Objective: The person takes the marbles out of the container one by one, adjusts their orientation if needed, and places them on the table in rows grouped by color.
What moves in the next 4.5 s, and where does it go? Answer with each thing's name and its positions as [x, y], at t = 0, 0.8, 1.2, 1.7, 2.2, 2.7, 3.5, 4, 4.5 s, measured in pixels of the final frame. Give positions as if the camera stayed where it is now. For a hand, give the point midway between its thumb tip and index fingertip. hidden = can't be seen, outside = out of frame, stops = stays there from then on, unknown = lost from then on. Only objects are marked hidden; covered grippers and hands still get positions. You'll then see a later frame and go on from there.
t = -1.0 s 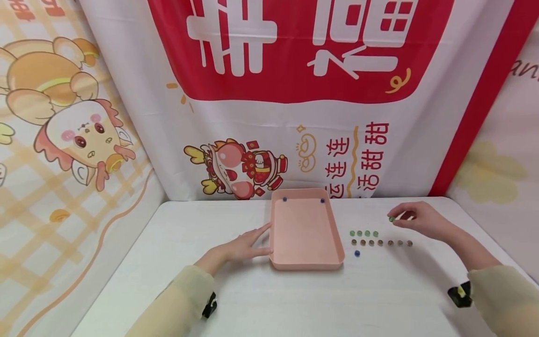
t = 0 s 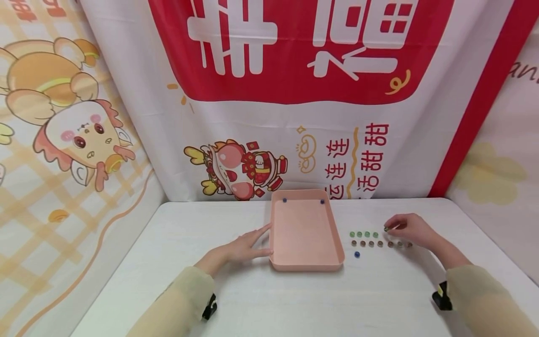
right hand: [381, 230] [379, 235] [380, 235] [379, 235] [380, 223] [351, 201] [315, 201] [315, 202] [319, 207]

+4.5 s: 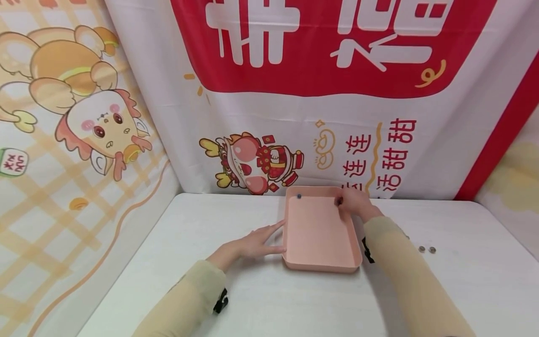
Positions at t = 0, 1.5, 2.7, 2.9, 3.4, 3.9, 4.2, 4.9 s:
dark blue glass marble: [339, 200] [342, 199] [388, 243] [388, 249] [388, 255] stops
right hand: [335, 206] [336, 200] [381, 242] [381, 249] [381, 255] [377, 257] [377, 257] [372, 227]

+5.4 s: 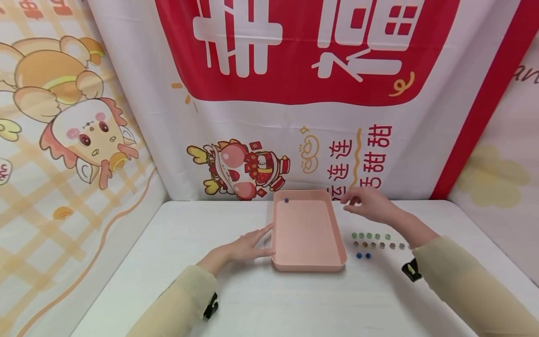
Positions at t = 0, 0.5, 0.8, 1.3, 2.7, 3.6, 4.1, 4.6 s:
blue glass marble: [286, 200] [286, 200] [286, 200] [286, 200] [286, 199] [291, 208] [292, 209] [299, 199]
right hand: [338, 207] [318, 196] [307, 198] [295, 195] [276, 203] [289, 211] [288, 206] [293, 201]

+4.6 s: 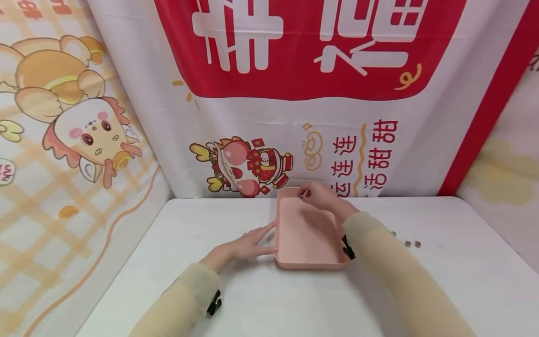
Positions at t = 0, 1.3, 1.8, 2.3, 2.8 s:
blue glass marble: [302, 197] [356, 228] [388, 240] [394, 247] hidden
right hand: [296, 199] [350, 230] [380, 241] [387, 248] unknown

